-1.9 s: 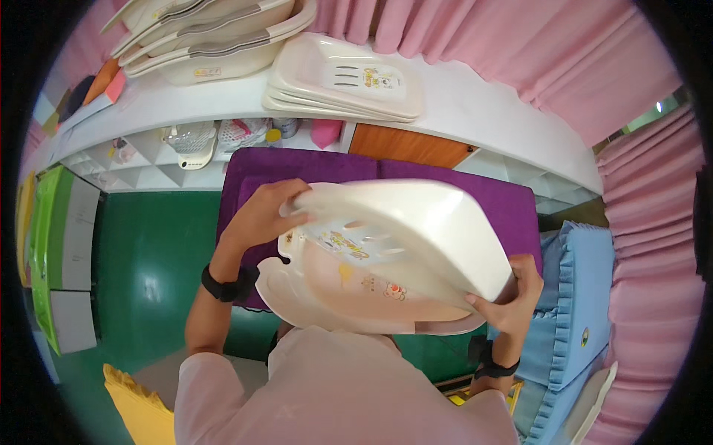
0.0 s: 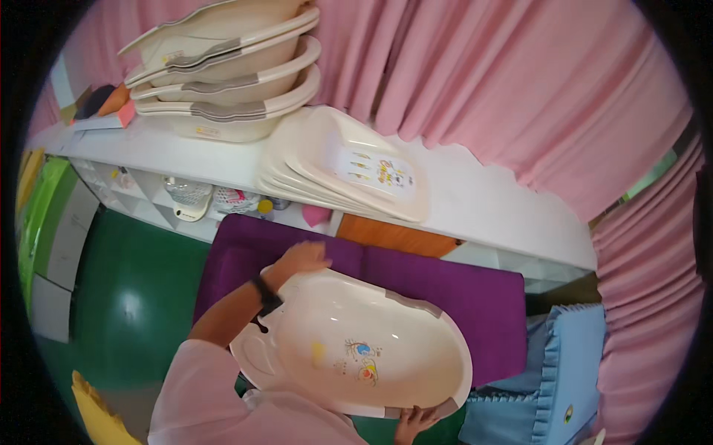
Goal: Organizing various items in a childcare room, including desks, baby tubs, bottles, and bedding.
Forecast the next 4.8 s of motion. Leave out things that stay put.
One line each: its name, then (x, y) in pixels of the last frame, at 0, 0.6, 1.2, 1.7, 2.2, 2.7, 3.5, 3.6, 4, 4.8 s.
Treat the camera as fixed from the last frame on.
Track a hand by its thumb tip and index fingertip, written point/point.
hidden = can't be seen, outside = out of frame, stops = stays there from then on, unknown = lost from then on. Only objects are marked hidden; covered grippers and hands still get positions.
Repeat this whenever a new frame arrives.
cream baby bathtub with cartoon print: (354, 345) (342, 349) (258, 334) (183, 271) (133, 232) (134, 231) (137, 235) (136, 228) (171, 228) (145, 266)
left hand: (322, 259)/(314, 251) (244, 349)/(243, 341) (149, 319)/(156, 307) (88, 324)/(92, 309) (63, 300)/(65, 285) (67, 299)/(69, 281) (72, 244)/(73, 230) (74, 237)/(76, 223) (98, 217)/(104, 208) (162, 355)/(161, 353)
right hand: (408, 408)/(420, 405) (456, 394)/(452, 398) (432, 432)/(432, 429) (385, 377)/(388, 365) (310, 365)/(313, 343) (307, 339)/(307, 318) (298, 302)/(302, 281) (299, 295)/(308, 275) (311, 267)/(324, 259) (181, 327)/(182, 325)

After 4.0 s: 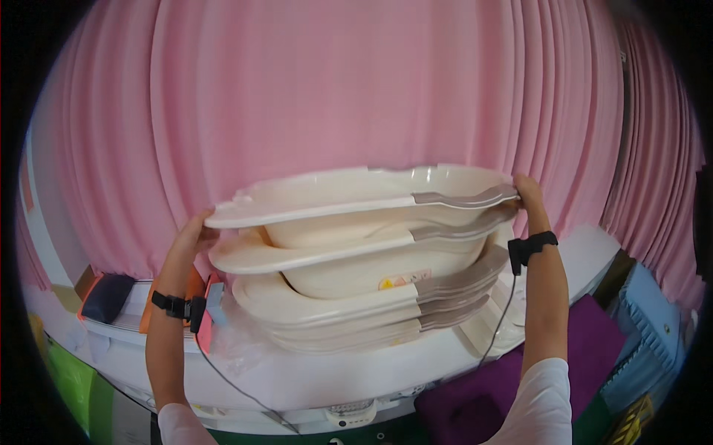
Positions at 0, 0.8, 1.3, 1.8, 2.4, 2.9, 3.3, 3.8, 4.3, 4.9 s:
cream baby bathtub with cartoon print: (362, 206) (313, 260) (313, 260) hidden hidden hidden hidden hidden hidden hidden
left hand: (200, 205)/(206, 208) outside unknown
right hand: (513, 175)/(511, 179) (341, 421)/(338, 419) outside outside unknown

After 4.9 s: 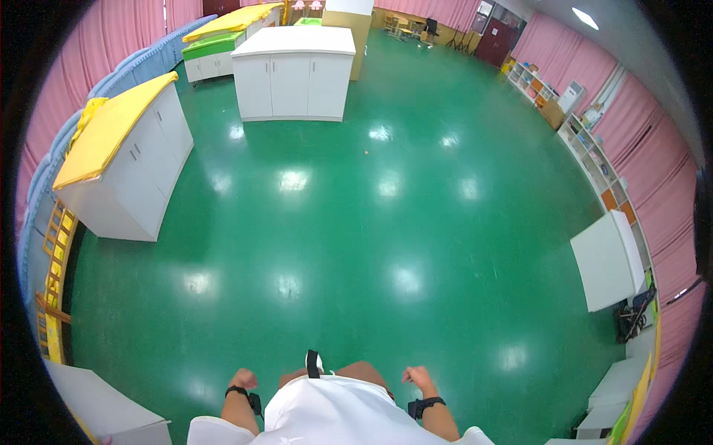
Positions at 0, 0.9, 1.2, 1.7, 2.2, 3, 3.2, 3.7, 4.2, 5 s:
left hand: (253, 375)/(255, 377) (311, 196)/(313, 200) (333, 147)/(333, 151) (359, 104)/(359, 107) (371, 86)/(371, 88) (387, 63)/(387, 64) (389, 60)/(390, 61) (395, 48)/(394, 50) (394, 45)/(394, 45) (391, 32)/(391, 33)
right hand: (408, 367)/(405, 374) (425, 184)/(422, 190) (430, 169)/(428, 174) (437, 145)/(434, 147) (432, 103)/(434, 104) (438, 69)/(439, 73) (434, 69)/(437, 70) (433, 70)/(432, 73) (432, 51)/(431, 53) (423, 46)/(423, 48)

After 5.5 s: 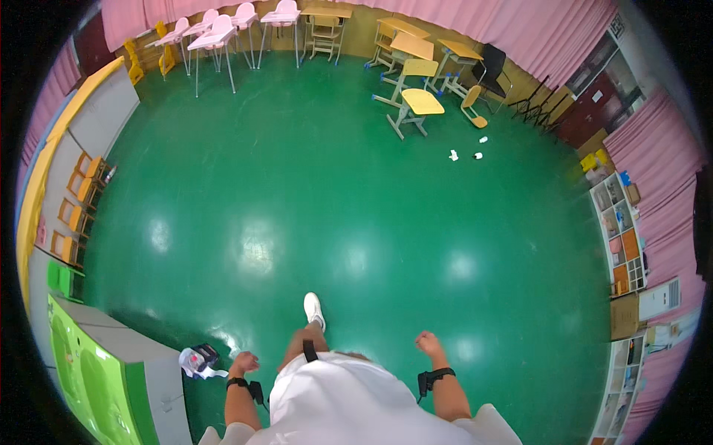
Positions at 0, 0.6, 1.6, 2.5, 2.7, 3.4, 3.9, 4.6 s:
wooden school desk: (403, 28) (403, 28) (403, 28) (403, 28) (403, 28) (399, 29) (388, 28) (374, 23)
left hand: (254, 355)/(257, 356) (271, 193)/(273, 197) (290, 77)/(291, 80) (345, 21)/(345, 23) (362, 17)/(363, 19) (378, 26)/(377, 30) (367, 28)/(366, 31) (357, 25)/(356, 28)
right hand: (419, 338)/(415, 338) (400, 258)/(399, 262) (375, 91)/(374, 94) (387, 34)/(384, 35) (394, 29)/(391, 30) (399, 37)/(395, 39) (389, 35)/(387, 37) (378, 28)/(376, 30)

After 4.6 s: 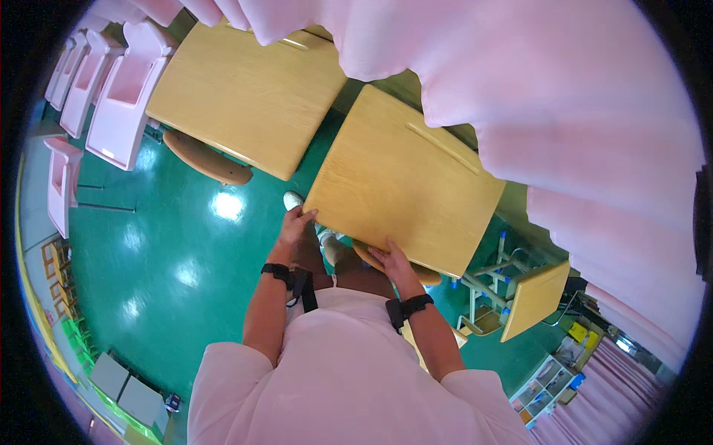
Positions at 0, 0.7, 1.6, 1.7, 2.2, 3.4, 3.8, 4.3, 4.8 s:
wooden school desk: (403, 180) (388, 167) (404, 170) stops
wooden school chair: (396, 265) (396, 265) (383, 255) (379, 253) (357, 237) (366, 234) stops
wooden school desk: (446, 339) (446, 339) (446, 339) (446, 339) (446, 339) (395, 352) (391, 345) (390, 345) (407, 344)
left hand: (315, 207)/(314, 207) (293, 179)/(288, 177) (351, 242)/(349, 246) (346, 237)/(344, 240) (310, 209)/(308, 212) (282, 231)/(277, 232) (302, 290)/(300, 287) (393, 309)/(395, 290) (417, 299)/(412, 289)
right hand: (388, 236)/(383, 230) (380, 210)/(372, 208) (419, 267)/(423, 266) (416, 256)/(420, 255) (378, 245)/(377, 240) (333, 362)/(334, 369) (328, 385)/(326, 381) (336, 377)/(328, 370) (343, 376)/(335, 378)

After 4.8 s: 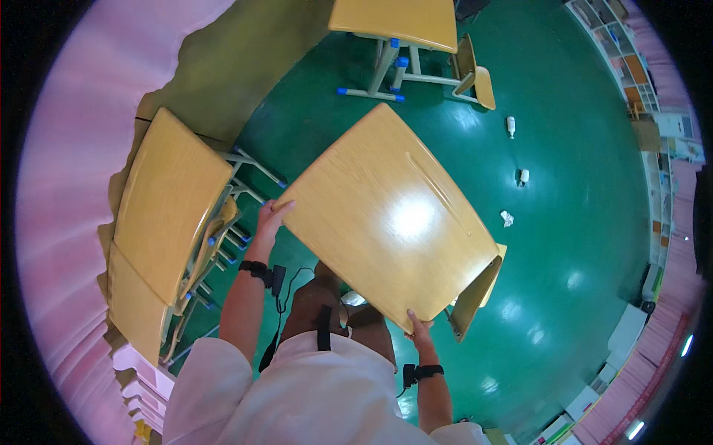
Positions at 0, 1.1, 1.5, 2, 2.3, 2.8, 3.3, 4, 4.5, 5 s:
wooden school desk: (388, 215) (348, 124) (321, 114) (320, 108) (316, 108) (295, 89) (274, 79) (261, 72) (267, 77) (269, 81)
left hand: (291, 202)/(287, 201) (276, 211)/(282, 220) (295, 216)/(307, 216) (310, 179)/(324, 183) (309, 181)/(321, 185) (297, 147)/(309, 144) (272, 131)/(287, 128) (251, 115)/(265, 115) (226, 184)/(236, 191) (217, 191)/(226, 190)
right hand: (410, 309)/(422, 312) (434, 139)/(452, 127) (410, 107)/(432, 95) (409, 102)/(427, 90) (403, 92)/(420, 82) (375, 54)/(389, 40) (337, 52)/(327, 35) (323, 56)/(304, 22) (330, 51)/(311, 23) (334, 51)/(314, 24)

